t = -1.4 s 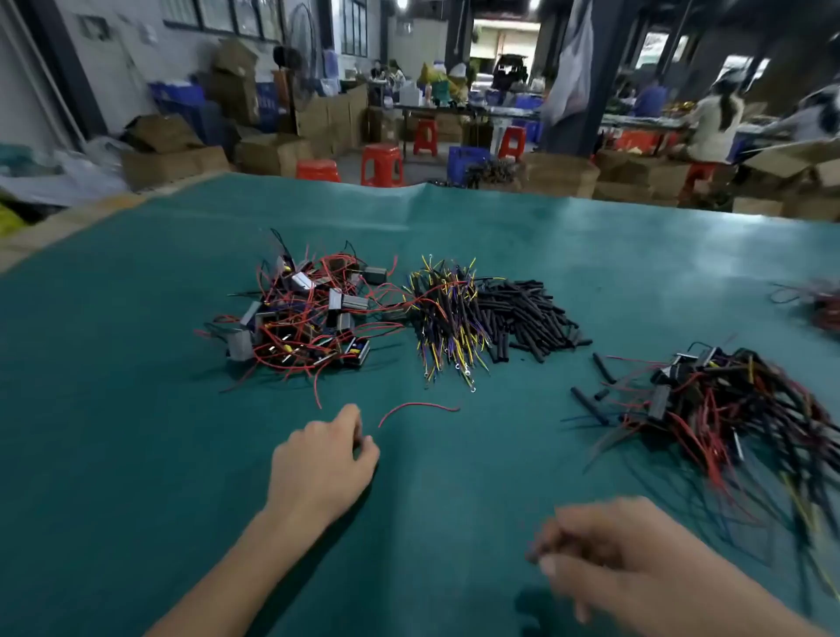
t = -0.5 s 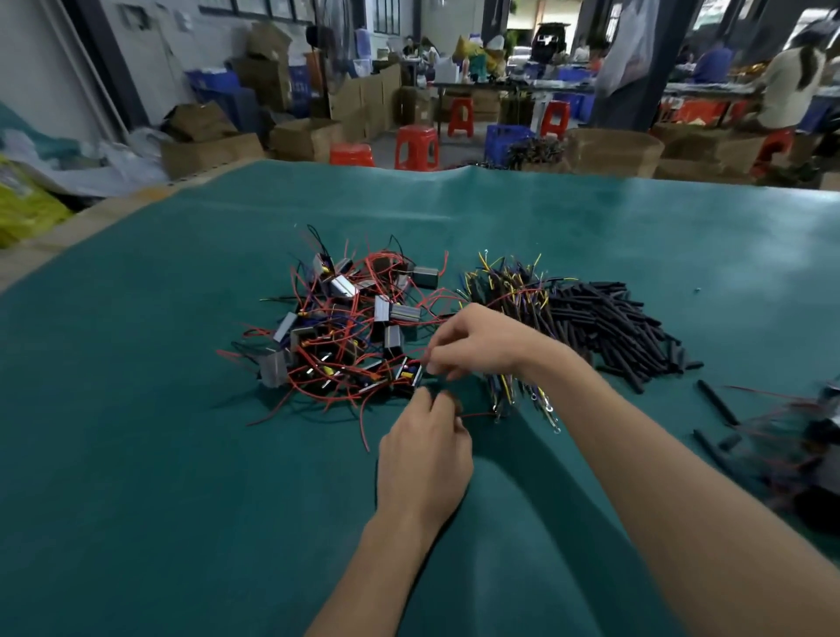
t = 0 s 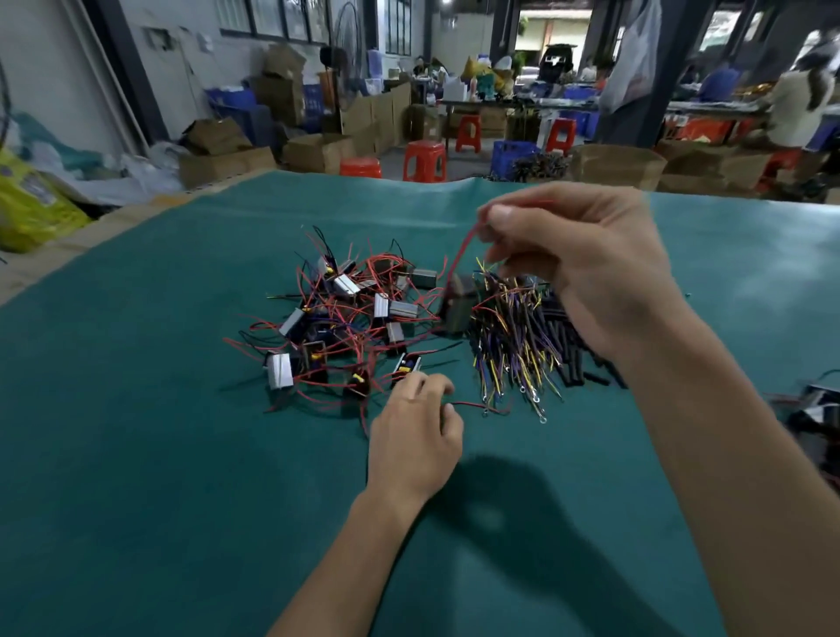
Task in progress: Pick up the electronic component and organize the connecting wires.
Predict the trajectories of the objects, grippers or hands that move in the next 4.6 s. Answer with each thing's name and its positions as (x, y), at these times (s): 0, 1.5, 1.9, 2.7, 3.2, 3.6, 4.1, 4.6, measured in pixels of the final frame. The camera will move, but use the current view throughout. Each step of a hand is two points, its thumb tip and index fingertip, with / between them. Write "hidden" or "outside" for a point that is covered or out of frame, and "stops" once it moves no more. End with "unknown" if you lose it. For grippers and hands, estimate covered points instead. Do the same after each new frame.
black electronic module with red wires: (455, 306) (452, 454) (563, 554) (539, 541) (524, 514) (522, 518) (523, 518) (527, 511)
black electronic module with red wires: hidden (559, 532) (552, 412) (617, 448) (557, 484) (553, 487) (548, 477) (553, 475)
black heat-shrink sleeve: hidden hidden hidden hidden hidden hidden (580, 375) (632, 400)
left hand: (447, 400)/(449, 388) (422, 364)/(426, 340) (539, 370)/(548, 352) (564, 434)/(577, 431) (543, 412)/(564, 417) (536, 414)/(564, 418) (538, 414)/(541, 416) (565, 423)/(552, 408)
right hand: (489, 218)/(483, 210) (550, 481)/(526, 458) (586, 382)/(536, 385) (629, 441)/(639, 440) (570, 516)/(560, 499) (622, 435)/(614, 431) (569, 362)/(599, 367) (625, 398)/(629, 401)

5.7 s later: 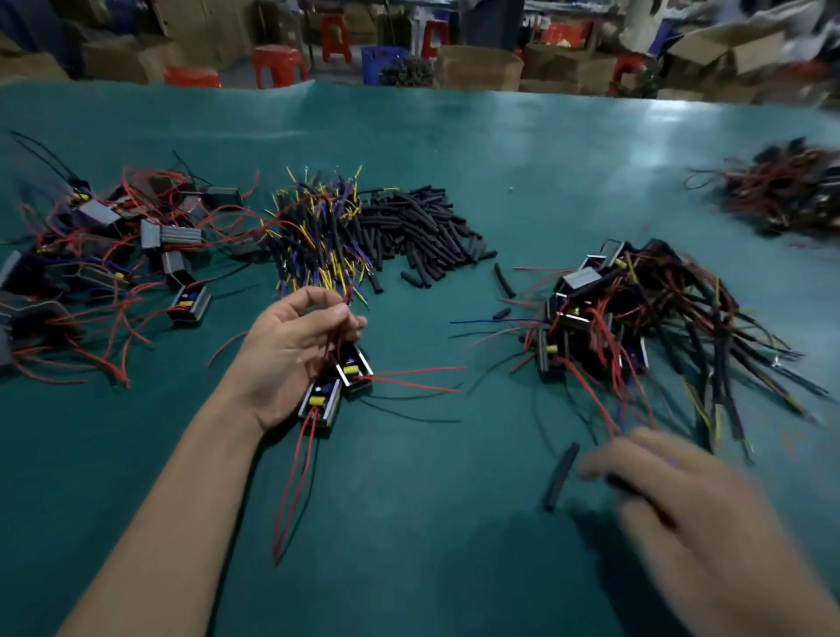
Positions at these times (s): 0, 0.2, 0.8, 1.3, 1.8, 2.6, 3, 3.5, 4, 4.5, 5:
black electronic module with red wires: (320, 401) (324, 408) (322, 406) (326, 410) (324, 416) (331, 408) (328, 410) (337, 393) (335, 401) stops
black electronic module with red wires: (353, 368) (355, 374) (353, 373) (356, 374) (355, 382) (353, 375) (351, 373) (358, 371) (355, 389) stops
black heat-shrink sleeve: (562, 475) (541, 468) (537, 499) (443, 255) (436, 312) (452, 309) (451, 308) (444, 317) (433, 329) (421, 304) (442, 270)
black heat-shrink sleeve: hidden hidden hidden hidden hidden (421, 305) (417, 314) (413, 324) (422, 327) (432, 329) (443, 316)
left hand: (345, 312)/(342, 302) (349, 317)/(344, 308) (349, 317)/(346, 306) (349, 312)/(364, 308) (364, 322)/(369, 319) (323, 306)/(336, 310) (337, 317)/(338, 311) (338, 311)/(344, 300) (365, 335)/(381, 336) (370, 327)/(381, 326) (373, 325)/(386, 329)
right hand: (630, 487)/(582, 470) (574, 522)/(568, 511) (518, 515)/(555, 528) (380, 238)/(395, 260) (361, 299)/(367, 312) (372, 307)/(383, 324) (370, 310)/(387, 340) (384, 352)/(361, 335) (362, 360)/(368, 356) (416, 313)/(405, 302) (437, 264)/(443, 249)

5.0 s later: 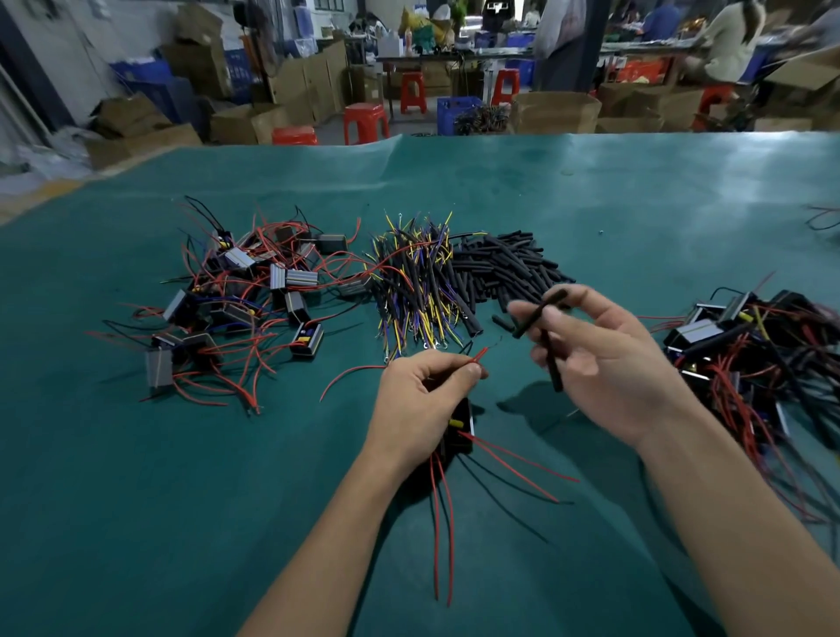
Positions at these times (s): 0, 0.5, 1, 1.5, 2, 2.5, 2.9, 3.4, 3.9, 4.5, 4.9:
black heat-shrink sleeve: (538, 314) (529, 313) (508, 332) (487, 345) (461, 367) (473, 374) (481, 378) (450, 364) (443, 360) (448, 362) (451, 363)
black heat-shrink sleeve: (553, 364) (561, 378) (554, 400) (543, 411) (541, 404) (539, 396) (537, 391) (535, 398) (534, 361) (540, 331) (527, 333)
left hand: (475, 367)/(487, 372) (477, 366)/(486, 371) (472, 365)/(483, 369) (448, 376)/(469, 369) (451, 378)/(457, 370) (469, 381)/(465, 388) (467, 389)/(471, 381) (462, 371)/(455, 368) (460, 362)/(457, 363) (460, 367)/(464, 365) (465, 367)/(467, 364)
right hand: (548, 312)/(554, 298) (536, 306)/(550, 297) (511, 325)/(525, 318) (490, 339)/(501, 333) (446, 384)/(460, 380) (484, 348)/(486, 353) (508, 356)/(503, 330) (526, 393)/(507, 371) (519, 361)/(514, 349) (523, 327)/(527, 321) (516, 340)/(522, 328)

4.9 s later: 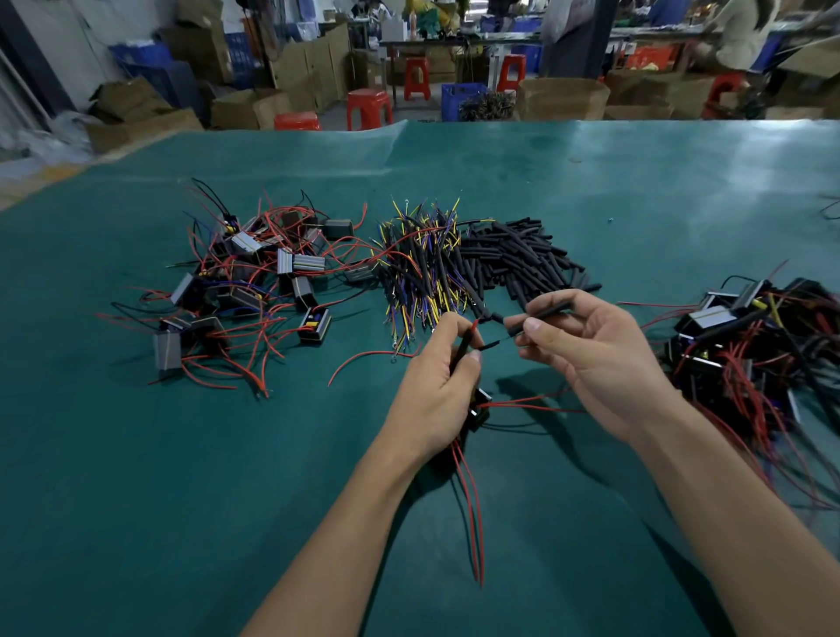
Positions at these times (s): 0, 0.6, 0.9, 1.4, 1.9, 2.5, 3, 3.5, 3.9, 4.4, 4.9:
black heat-shrink sleeve: (462, 348) (461, 350) (462, 350) (465, 353) (467, 351) (471, 342) (474, 335) (468, 334) (471, 333) (464, 335) (466, 337)
black heat-shrink sleeve: (539, 318) (535, 321) (515, 334) (483, 343) (483, 344) (491, 343) (486, 342) (480, 337) stops
black heat-shrink sleeve: (595, 319) (595, 319) (595, 319) (595, 319) (595, 319) (595, 319) (595, 319) (567, 294) (547, 276) hidden hidden
black cable with yellow and purple leads: hidden hidden hidden hidden hidden hidden hidden hidden hidden (444, 284) (563, 322)
right hand: (528, 326)/(534, 313) (522, 326)/(526, 320) (489, 346)/(499, 338) (481, 336)/(468, 336) (498, 332)/(498, 329) (517, 318)/(516, 327) (597, 283)/(587, 282) (564, 290)/(566, 293) (556, 285)/(550, 283) (430, 265)/(445, 274) (558, 321)/(530, 292)

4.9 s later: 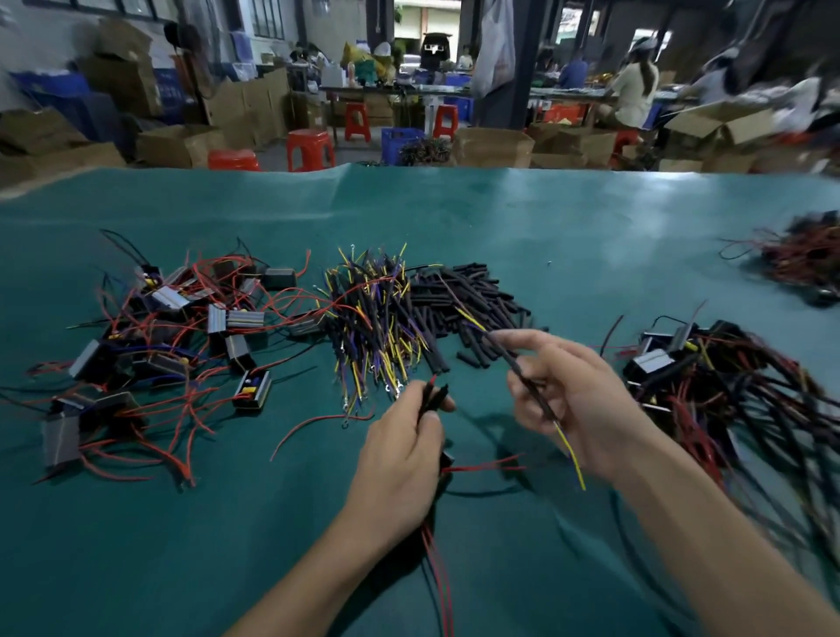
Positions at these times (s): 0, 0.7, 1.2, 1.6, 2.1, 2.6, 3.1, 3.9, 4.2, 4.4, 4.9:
black cable with yellow and purple leads: (522, 377) (551, 424) (545, 409) (362, 315) (323, 335) stops
black cable with yellow and purple leads: hidden hidden hidden hidden (394, 333) (412, 316) (509, 371) (520, 418) (515, 438) (501, 448) (483, 469)
left hand: (428, 407)/(452, 411) (427, 410)/(457, 407) (433, 413)/(459, 411) (437, 413)/(459, 409) (431, 413)/(454, 406) (430, 411)/(452, 406) (433, 411)/(453, 409) (434, 412)/(459, 389) stops
right hand: (517, 375)/(488, 346) (513, 362)/(486, 373) (527, 364)/(518, 338) (331, 260)/(325, 246) (385, 313)/(396, 308) (400, 283)/(408, 295) (520, 387)/(471, 339) (493, 364)/(493, 350) (491, 380)/(489, 352) (481, 387)/(480, 376) (456, 407)/(465, 397)

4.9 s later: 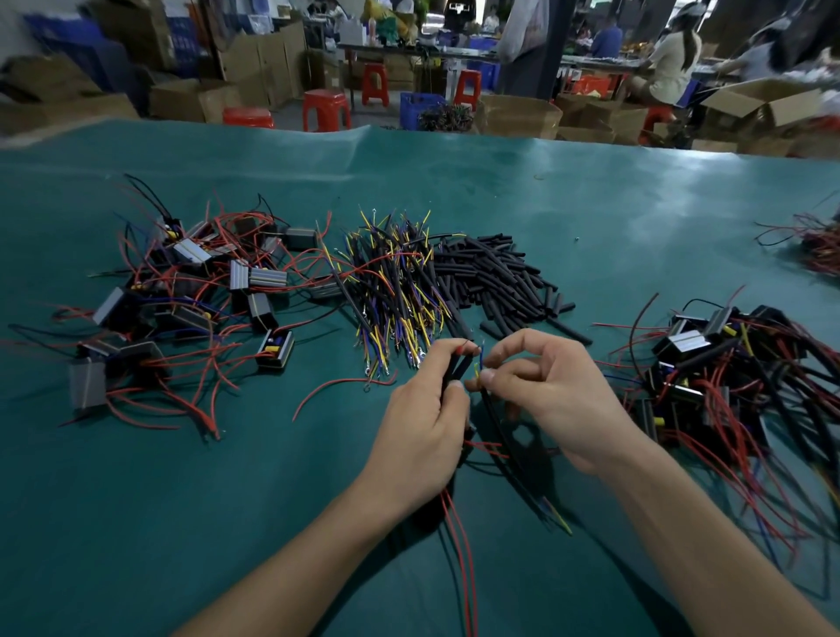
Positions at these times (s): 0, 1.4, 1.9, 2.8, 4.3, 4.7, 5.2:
black cable with yellow and purple leads: (505, 440) (472, 458) (471, 465) (466, 461) (456, 452) (453, 451) (457, 459)
left hand: (454, 381)/(483, 353) (466, 374)/(471, 384) (468, 377)/(471, 388) (465, 376)/(468, 390) (455, 368)/(468, 365) (452, 365)/(467, 361) (461, 375)/(474, 375)
right hand: (480, 377)/(490, 367) (483, 375)/(493, 375) (487, 386)/(485, 394) (487, 383)/(489, 371) (497, 365)/(499, 353) (489, 369)/(495, 360) (479, 370)/(476, 363)

